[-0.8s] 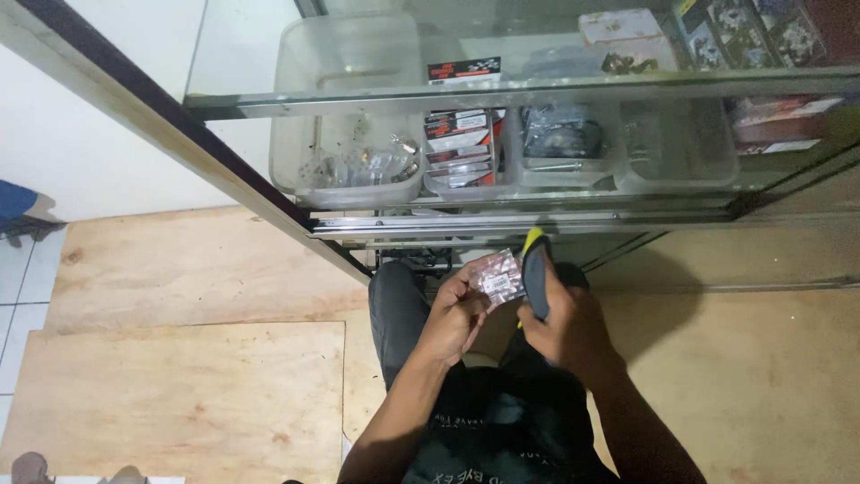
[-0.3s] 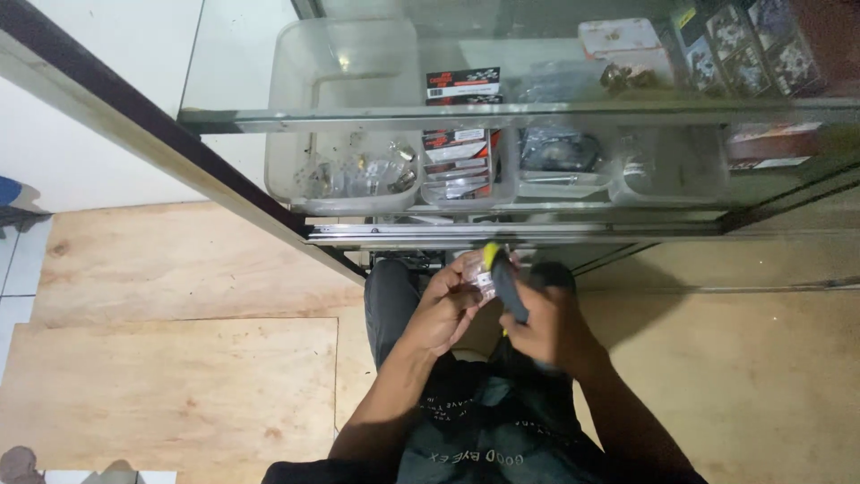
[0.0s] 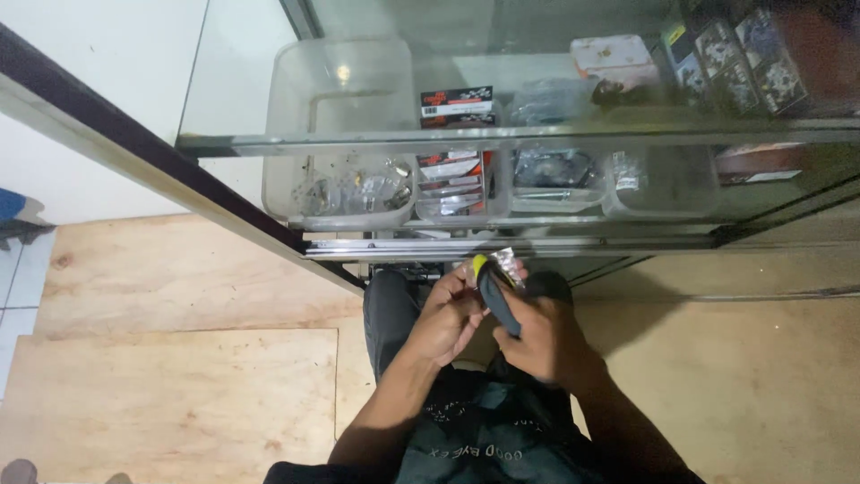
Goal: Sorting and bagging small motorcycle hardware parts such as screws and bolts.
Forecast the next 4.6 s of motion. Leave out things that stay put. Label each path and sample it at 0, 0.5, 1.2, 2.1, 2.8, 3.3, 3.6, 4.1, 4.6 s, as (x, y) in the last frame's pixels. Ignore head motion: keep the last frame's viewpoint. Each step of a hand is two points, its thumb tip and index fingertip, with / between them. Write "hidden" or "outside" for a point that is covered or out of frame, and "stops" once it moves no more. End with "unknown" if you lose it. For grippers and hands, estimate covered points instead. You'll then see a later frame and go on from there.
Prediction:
small shiny packet of hardware parts: (500, 268) (502, 262) (475, 260) (470, 259) (469, 248) (490, 257) (486, 258) (492, 263) (498, 255)
gray and yellow price label gun: (500, 304) (496, 308) (512, 307) (508, 295) (498, 319) (504, 317) (528, 303) (509, 318) (499, 301)
left hand: (488, 309)/(500, 266) (481, 315)/(490, 286) (454, 252)/(472, 245) (468, 259)/(475, 238) (466, 263)/(470, 233) (462, 244)/(496, 241) (466, 246)/(495, 241) (474, 251)/(501, 245) (467, 250)/(506, 246)
right hand: (497, 329)/(485, 294) (490, 327)/(479, 310) (497, 322)/(499, 318) (506, 319)/(499, 301) (504, 347)/(495, 331) (497, 336)/(497, 325) (529, 319)/(528, 303) (510, 337)/(507, 331) (491, 327)/(489, 314)

